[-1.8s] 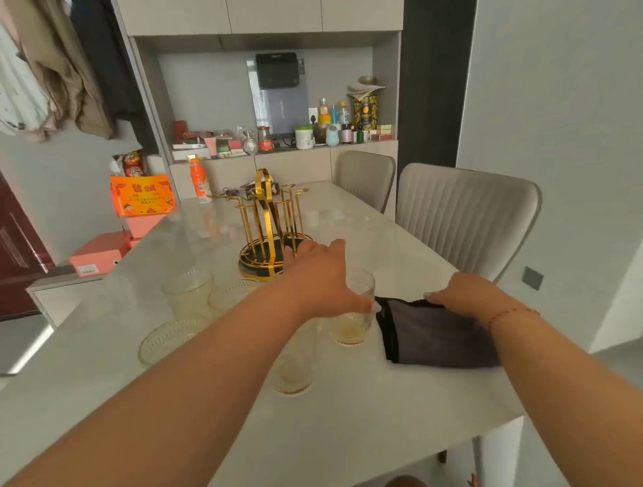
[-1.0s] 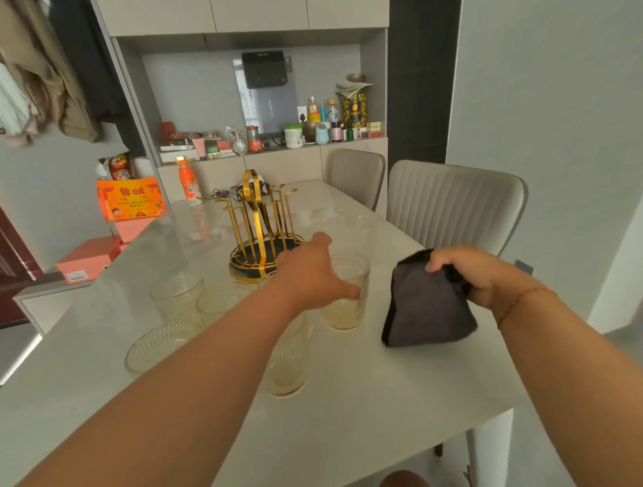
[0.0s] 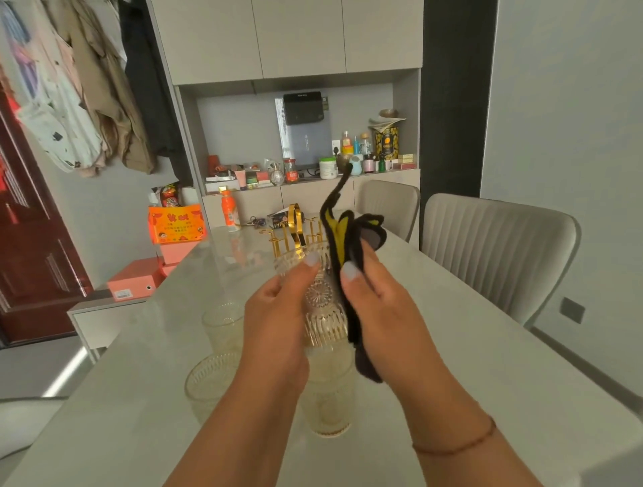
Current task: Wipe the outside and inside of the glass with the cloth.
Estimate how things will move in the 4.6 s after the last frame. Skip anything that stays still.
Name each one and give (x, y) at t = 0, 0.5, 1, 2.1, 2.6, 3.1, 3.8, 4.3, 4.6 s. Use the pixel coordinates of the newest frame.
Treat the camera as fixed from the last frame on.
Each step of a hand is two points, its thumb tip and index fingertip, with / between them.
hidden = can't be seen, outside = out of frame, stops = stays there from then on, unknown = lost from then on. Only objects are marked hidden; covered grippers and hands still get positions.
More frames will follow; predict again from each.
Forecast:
dark gray cloth: (354, 281) (348, 290) (369, 295) (364, 295) (375, 297) (374, 300) (357, 299) (383, 303) (386, 297)
clear ribbed drinking glass: (318, 297) (303, 299) (318, 301) (308, 306) (315, 304) (315, 308) (304, 310) (304, 284) (290, 274)
left hand: (325, 258)/(333, 261) (329, 248)/(304, 257) (294, 252)/(322, 255) (288, 258)/(302, 257) (326, 284)/(308, 254) (344, 291)/(319, 251) (343, 283)/(324, 268) (329, 272)/(308, 239) (336, 277)/(293, 223)
right hand: (339, 256)/(329, 227) (336, 286)/(344, 246) (371, 272)/(329, 255) (349, 270)/(338, 241) (371, 269)/(344, 240) (377, 278)/(343, 244) (340, 296)/(344, 245) (390, 272)/(356, 265) (416, 258)/(377, 244)

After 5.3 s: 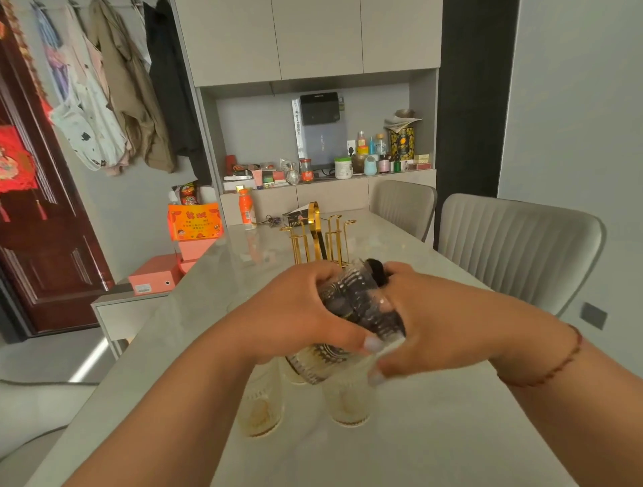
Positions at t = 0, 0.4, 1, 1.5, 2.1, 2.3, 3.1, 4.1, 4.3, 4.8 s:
dark gray cloth: (360, 303) (354, 268) (341, 287) (339, 279) (337, 287) (346, 282) (343, 280) (338, 274) (345, 270) (379, 250)
clear ribbed drinking glass: (344, 323) (344, 279) (343, 281) (343, 274) (341, 281) (346, 277) (342, 275) (338, 268) (345, 270) (316, 248)
left hand: (377, 350)/(368, 305) (321, 248)/(358, 285) (330, 246)/(346, 276) (327, 241)/(343, 275) (335, 240)/(331, 263) (334, 256)/(334, 250) (342, 239)/(333, 250) (330, 236)/(329, 245) (339, 250)/(326, 236) (305, 226)/(290, 225)
right hand: (351, 377)/(331, 333) (346, 314)/(333, 278) (351, 343)/(315, 288) (362, 343)/(319, 275) (344, 362)/(308, 291) (348, 341)/(313, 283) (346, 358)/(310, 288) (336, 341)/(308, 286) (364, 269)/(313, 259) (376, 223)/(359, 226)

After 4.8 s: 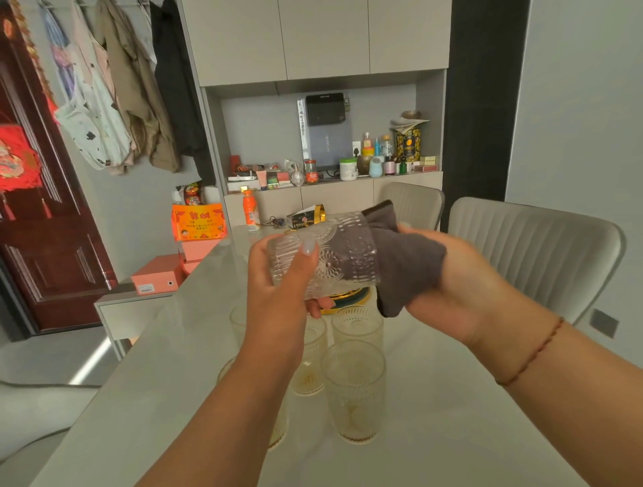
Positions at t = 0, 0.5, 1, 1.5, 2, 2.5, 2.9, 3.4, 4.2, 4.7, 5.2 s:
dark gray cloth: (392, 259) (366, 252) (374, 236) (374, 227) (369, 227) (366, 237) (376, 232) (413, 242) (403, 291) (407, 293) (407, 281)
clear ribbed drinking glass: (325, 256) (335, 274) (358, 268) (363, 270) (360, 275) (366, 291) (372, 289) (334, 261) (324, 247) (335, 249) (299, 240)
left hand: (314, 234)/(297, 231) (306, 241)/(341, 252) (397, 295)/(346, 250) (398, 299)/(392, 277) (385, 301)/(391, 275) (399, 311)/(396, 283) (400, 301)/(394, 270) (358, 286)/(364, 248) (372, 273)/(325, 236) (386, 278)/(333, 241) (340, 255)/(301, 223)
right hand: (388, 230)/(371, 234) (340, 255)/(351, 236) (357, 210)/(364, 210) (354, 206)/(361, 205) (345, 216)/(351, 206) (339, 228)/(350, 223) (355, 213)/(356, 207) (438, 200)/(433, 192) (425, 270)/(407, 247) (417, 263)/(391, 244) (427, 250)/(405, 225)

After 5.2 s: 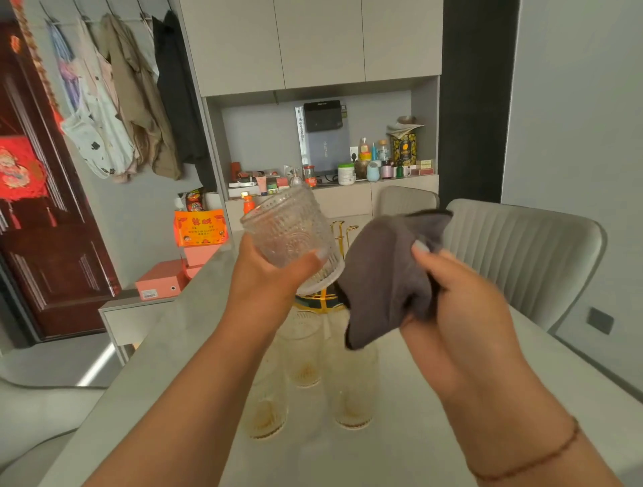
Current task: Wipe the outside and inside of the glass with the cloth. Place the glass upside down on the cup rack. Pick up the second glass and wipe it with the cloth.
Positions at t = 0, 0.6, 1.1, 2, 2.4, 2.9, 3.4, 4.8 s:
dark gray cloth: (390, 273) (384, 230) (384, 222) (382, 238) (381, 240) (392, 256) (424, 307) (378, 331)
clear ribbed drinking glass: (294, 239) (337, 263) (286, 215) (302, 250) (303, 262) stops
clear ribbed drinking glass: (351, 382) (351, 382) (351, 382) (351, 382) (351, 382) (351, 382) (351, 382) (333, 345)
left hand: (330, 252)/(296, 224) (338, 264)/(346, 257) (276, 205)/(267, 205) (311, 232)/(284, 221) (315, 242)/(280, 224) (328, 248)/(303, 237) (376, 336)/(337, 294) (352, 302)/(347, 296)
right hand: (407, 244)/(388, 224) (373, 219)/(379, 202) (401, 194)/(396, 193) (400, 215)/(398, 213) (399, 214)/(395, 215) (414, 225)/(406, 228) (453, 282)/(445, 279) (368, 331)/(367, 284)

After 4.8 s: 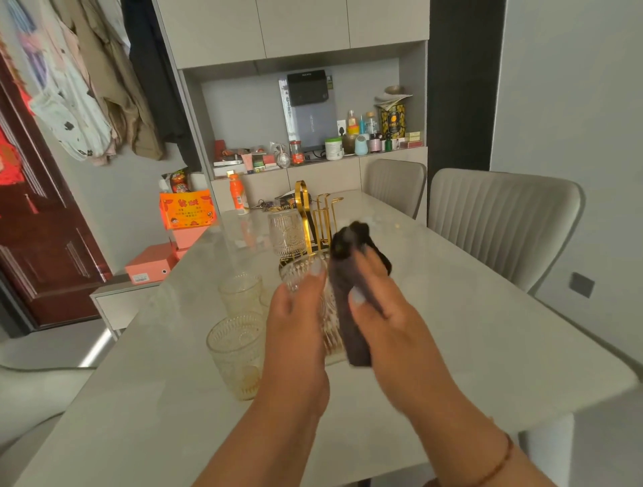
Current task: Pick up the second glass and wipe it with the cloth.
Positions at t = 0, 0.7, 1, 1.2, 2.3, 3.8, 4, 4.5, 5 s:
dark gray cloth: (352, 286) (390, 294) (402, 294) (397, 287) (388, 288) (404, 295) (439, 221) (337, 256) (360, 333)
clear ribbed drinking glass: (316, 309) (349, 317) (352, 306) (348, 299) (349, 313) (321, 301) (329, 321) (328, 330) (364, 347)
left hand: (328, 262)/(326, 259) (383, 287)/(397, 340) (360, 263)/(341, 260) (369, 287)/(344, 253) (367, 305)/(346, 253) (346, 297)/(337, 260) (353, 337)/(343, 293) (346, 348)/(345, 297) (387, 371)/(389, 319)
right hand: (342, 287)/(340, 241) (402, 297)/(367, 279) (386, 277)/(387, 264) (393, 262)/(374, 244) (384, 254)/(348, 257) (423, 259)/(390, 256) (449, 193)/(436, 195) (362, 355)/(369, 307) (367, 358)/(361, 332)

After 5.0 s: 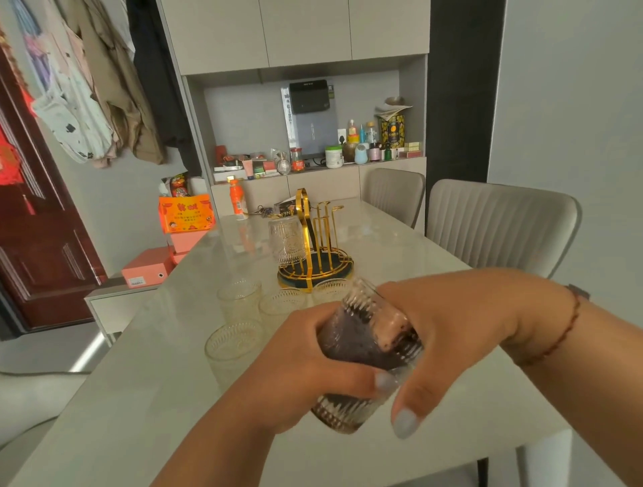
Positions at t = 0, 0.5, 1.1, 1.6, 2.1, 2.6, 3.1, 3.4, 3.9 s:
dark gray cloth: (362, 343) (371, 305) (352, 311) (356, 300) (362, 310) (348, 308) (360, 298) (358, 303) (348, 294)
clear ribbed drinking glass: (364, 356) (355, 336) (359, 301) (358, 300) (359, 303) (354, 303) (364, 291) (358, 296) (356, 289)
left hand: (390, 382)/(391, 330) (362, 362)/(391, 316) (321, 252)/(377, 299) (370, 305)/(344, 272) (345, 283)/(347, 280) (333, 263)/(344, 293) (339, 268)/(349, 266) (335, 270)/(339, 270) (337, 250)/(346, 269)
right hand: (369, 369)/(363, 342) (391, 368)/(370, 315) (364, 349)/(352, 336) (377, 355)/(331, 311) (383, 393)/(340, 331) (378, 414)/(344, 331) (370, 380)/(346, 322) (383, 411)/(334, 335) (372, 413)/(326, 321)

